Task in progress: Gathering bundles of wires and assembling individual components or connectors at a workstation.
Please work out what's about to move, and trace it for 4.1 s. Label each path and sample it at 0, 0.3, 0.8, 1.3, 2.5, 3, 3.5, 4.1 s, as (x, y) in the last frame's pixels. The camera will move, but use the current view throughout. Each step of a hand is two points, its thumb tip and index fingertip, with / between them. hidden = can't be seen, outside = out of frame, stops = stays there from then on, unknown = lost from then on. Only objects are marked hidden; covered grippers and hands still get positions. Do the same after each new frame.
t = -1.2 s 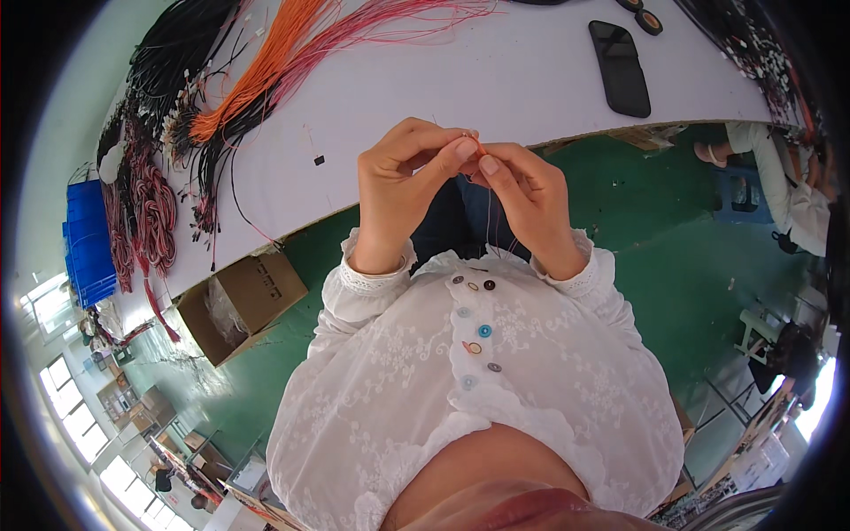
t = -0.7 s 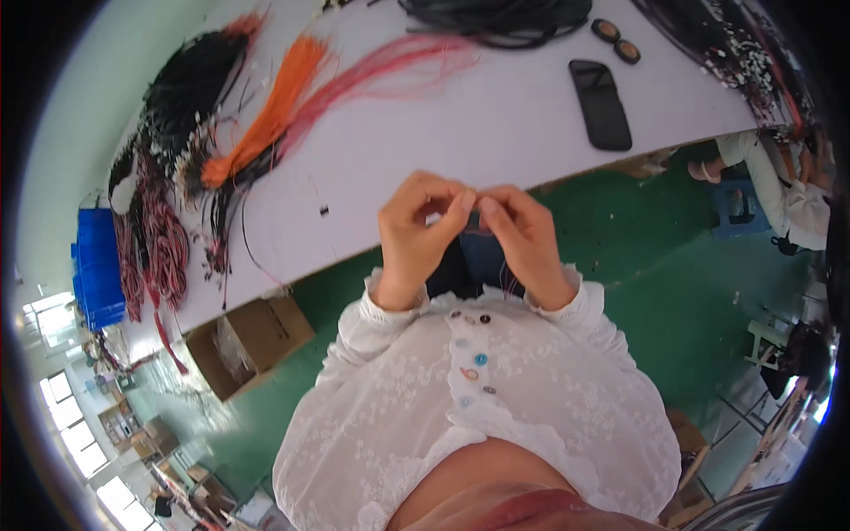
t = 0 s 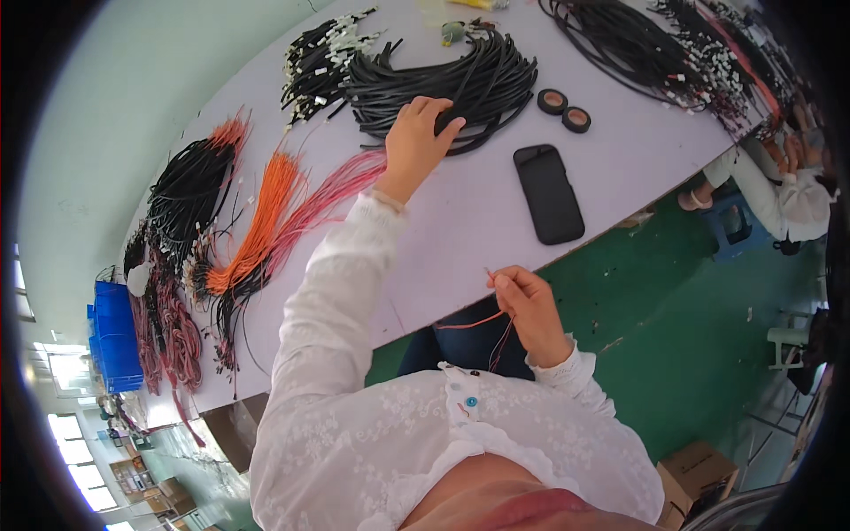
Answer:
bunch of thin orange, pink and black wires: (499, 313) (513, 324) (437, 431) (374, 389) (377, 390) (375, 394) (379, 393) (383, 384)
black sleeve tube: hidden (411, 119) (396, 377) (340, 397) (336, 396) (344, 401) (349, 409) (357, 399)
left hand: (460, 129)/(453, 115) (435, 121)/(425, 112) (352, 405)/(367, 382) (335, 405)/(342, 393) (337, 402)/(333, 381) (344, 409)/(347, 390) (346, 415)/(353, 401) (353, 405)/(353, 390)
right hand: (497, 280)/(487, 289) (520, 287)/(511, 295) (410, 393)/(402, 399) (376, 390)/(373, 386) (368, 389)/(358, 387) (367, 399)/(365, 397) (368, 401)/(375, 402) (370, 391)/(374, 392)

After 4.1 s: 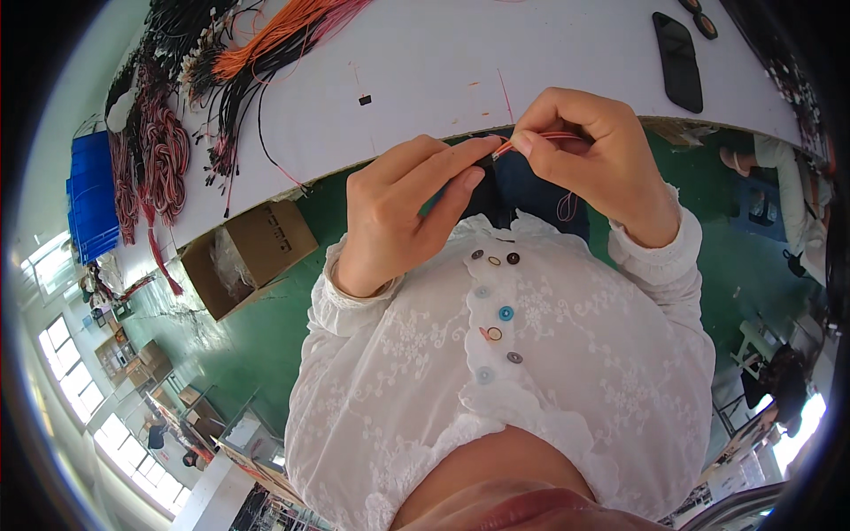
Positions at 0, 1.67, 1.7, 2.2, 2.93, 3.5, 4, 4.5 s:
bunch of thin orange, pink and black wires: (552, 137) (486, 154) (486, 152) (496, 164) (494, 174) (496, 170) (405, 60) (293, 165)
black sleeve tube: (482, 162) (395, 175) (398, 174) (427, 184) (445, 184) (468, 176) (400, 209) (429, 245)
left hand: (466, 173)/(486, 142) (419, 168)/(419, 161) (419, 169)/(421, 162) (440, 185)/(441, 173) (456, 186)/(456, 175) (475, 187)/(471, 175) (310, 148)/(335, 133) (257, 228)/(244, 207)
right hand: (525, 145)/(527, 150) (534, 156)/(527, 153) (536, 152)/(531, 149) (539, 164)/(536, 158) (531, 179)/(523, 166) (515, 178)/(517, 169) (613, 143)/(604, 137) (576, 149)/(528, 158)

